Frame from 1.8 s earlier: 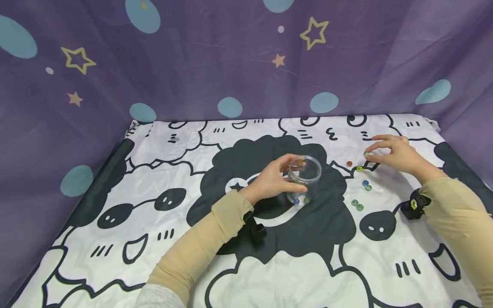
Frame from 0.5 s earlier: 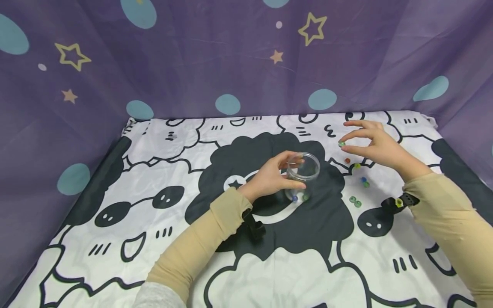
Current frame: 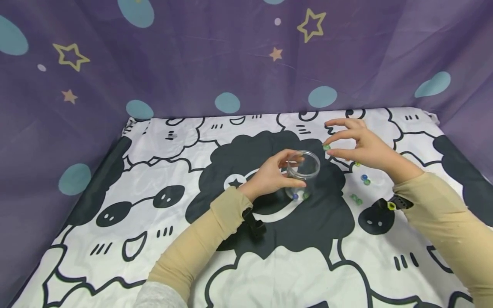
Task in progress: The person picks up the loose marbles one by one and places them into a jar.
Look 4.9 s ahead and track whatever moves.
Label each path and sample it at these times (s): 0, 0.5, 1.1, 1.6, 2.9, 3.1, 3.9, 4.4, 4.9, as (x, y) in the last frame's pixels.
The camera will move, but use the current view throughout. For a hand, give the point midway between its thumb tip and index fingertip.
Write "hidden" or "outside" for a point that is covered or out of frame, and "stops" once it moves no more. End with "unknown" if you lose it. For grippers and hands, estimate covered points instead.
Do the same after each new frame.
green glass marble: (327, 147) (316, 155) (312, 157) hidden hidden hidden hidden hidden hidden
right hand: (321, 150) (311, 158) (306, 159) (309, 153) (340, 151) (343, 151) (354, 154) (355, 161) (356, 163)

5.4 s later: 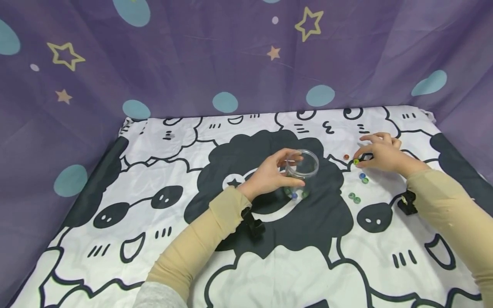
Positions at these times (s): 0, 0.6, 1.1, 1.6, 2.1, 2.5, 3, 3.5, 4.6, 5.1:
yellow-green marble: (356, 161) (356, 162) (357, 161) (358, 157) (357, 149) (355, 149) (349, 151) (347, 148) (333, 144) (320, 148)
right hand: (351, 163) (351, 164) (351, 163) (352, 159) (352, 150) (349, 150) (344, 154) (342, 152) (328, 146) (313, 151)

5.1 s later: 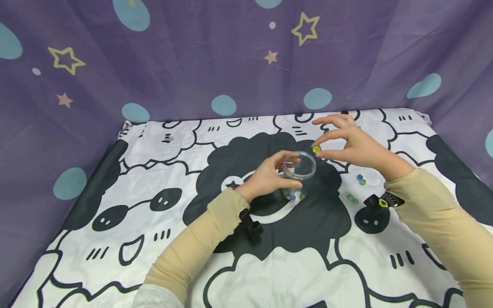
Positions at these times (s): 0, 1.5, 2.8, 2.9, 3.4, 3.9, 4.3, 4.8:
right hand: (310, 153) (308, 159) (325, 148) (327, 147) (337, 145) (339, 151) (341, 157) (340, 159)

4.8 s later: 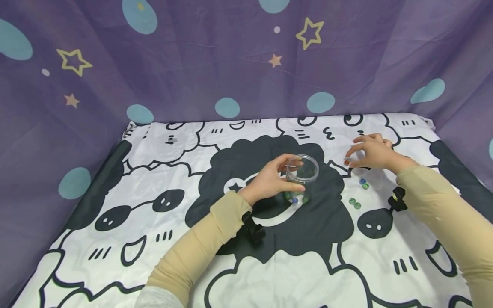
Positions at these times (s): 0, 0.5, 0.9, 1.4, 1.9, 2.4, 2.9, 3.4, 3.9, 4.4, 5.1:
red marble: (347, 163) (346, 163) (346, 162) (347, 161) (349, 157) (347, 151) (346, 150) (343, 155) (340, 153) (334, 154) (323, 155)
right hand: (343, 163) (343, 164) (342, 166) (342, 165) (343, 160) (340, 153) (339, 152) (338, 158) (335, 156) (328, 155) (317, 158)

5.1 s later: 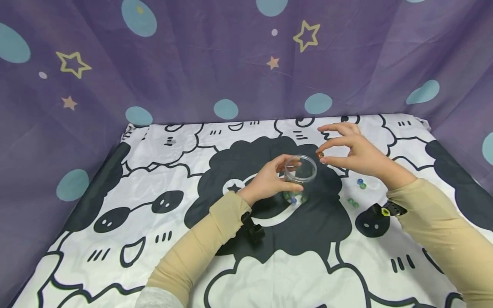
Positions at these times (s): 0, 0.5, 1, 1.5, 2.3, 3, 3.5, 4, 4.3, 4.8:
right hand: (314, 159) (307, 160) (310, 159) (316, 157) (331, 151) (344, 154) (351, 164) (357, 174) (360, 182) (360, 186)

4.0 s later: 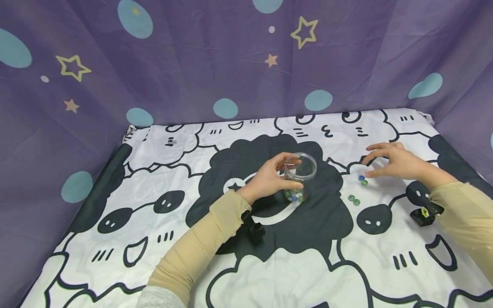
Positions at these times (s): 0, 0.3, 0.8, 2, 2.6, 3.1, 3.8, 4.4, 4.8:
green glass marble: (364, 182) (364, 182) (364, 182) (365, 182) (364, 175) (359, 169) (345, 163) (336, 155) (324, 152)
right hand: (358, 171) (362, 179) (361, 183) (361, 184) (359, 177) (352, 171) (342, 167) (333, 159) (321, 156)

